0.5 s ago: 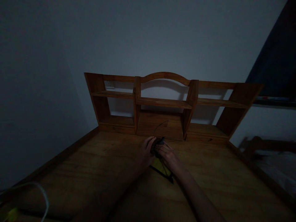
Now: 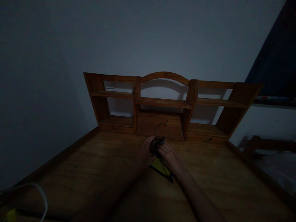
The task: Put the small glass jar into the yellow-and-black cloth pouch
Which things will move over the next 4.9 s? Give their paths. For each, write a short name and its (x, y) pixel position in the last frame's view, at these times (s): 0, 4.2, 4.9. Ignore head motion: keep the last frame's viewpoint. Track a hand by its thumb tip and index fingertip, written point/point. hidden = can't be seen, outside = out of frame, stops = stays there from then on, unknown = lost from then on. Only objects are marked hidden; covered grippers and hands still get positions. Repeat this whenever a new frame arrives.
yellow cloth with black trim: (160, 166) (153, 169) (152, 170)
right hand: (160, 153)/(155, 152) (159, 155)/(155, 151) (155, 157)/(150, 145)

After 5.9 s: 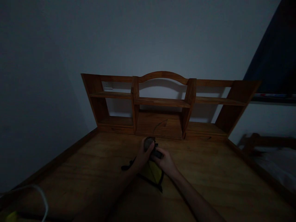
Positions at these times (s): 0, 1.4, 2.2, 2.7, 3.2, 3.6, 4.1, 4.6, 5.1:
left hand: (152, 144)/(150, 139) (146, 142)/(150, 140) (149, 143)/(151, 138) (144, 140)/(151, 137) (146, 141)/(150, 139) (148, 142)/(150, 138) stops
right hand: (153, 156)/(151, 153) (154, 158)/(149, 158) (153, 157)/(150, 154) (154, 157)/(147, 154) (153, 158)/(148, 147) (153, 157)/(146, 155) (150, 158)/(149, 158) (151, 158)/(150, 154) (151, 157)/(152, 154)

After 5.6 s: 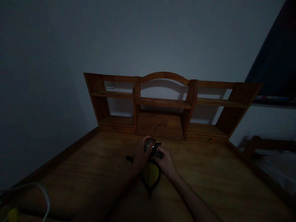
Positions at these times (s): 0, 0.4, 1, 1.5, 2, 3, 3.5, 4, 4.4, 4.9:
yellow cloth with black trim: (152, 173) (152, 173) (152, 173) (152, 173) (152, 172) (152, 172) (153, 168) (151, 171) (149, 176) (146, 175)
right hand: (152, 157)/(153, 156) (154, 157)/(153, 156) (154, 157)/(152, 154) (154, 157)/(152, 154) (154, 157)/(152, 154) (154, 154)/(155, 151) (155, 157)/(149, 157) (150, 161)/(146, 159) (150, 161)/(150, 154) (153, 154)/(155, 153)

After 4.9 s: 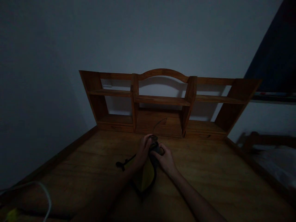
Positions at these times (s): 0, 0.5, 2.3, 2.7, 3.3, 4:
yellow cloth with black trim: (146, 173) (147, 172) (147, 170) (149, 172) (150, 169) (156, 169)
right hand: (152, 152)/(155, 151) (152, 154)/(153, 147) (153, 154)/(147, 145) (153, 155)/(150, 154) (156, 153)/(156, 144) (162, 145)/(160, 140)

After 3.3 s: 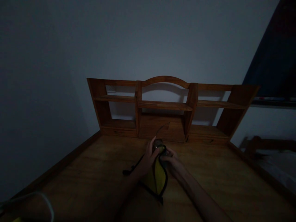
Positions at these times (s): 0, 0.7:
yellow cloth with black trim: (155, 175) (161, 175)
left hand: (158, 149)/(155, 138) (158, 156)/(162, 141)
right hand: (161, 158)/(161, 149) (167, 149)/(164, 145)

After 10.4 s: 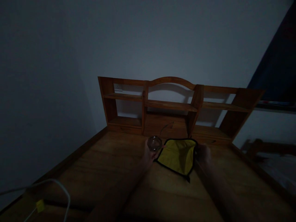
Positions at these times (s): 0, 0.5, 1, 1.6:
small glass jar: (154, 144) (160, 144) (181, 145) (203, 146)
yellow cloth with black trim: (178, 156) (185, 169) (208, 179) (224, 187)
left hand: (149, 139)/(159, 141) (157, 140)/(162, 144) unknown
right hand: (198, 143)/(196, 142) (207, 163)/(211, 167) (213, 189)/(207, 173) (214, 188)/(220, 174)

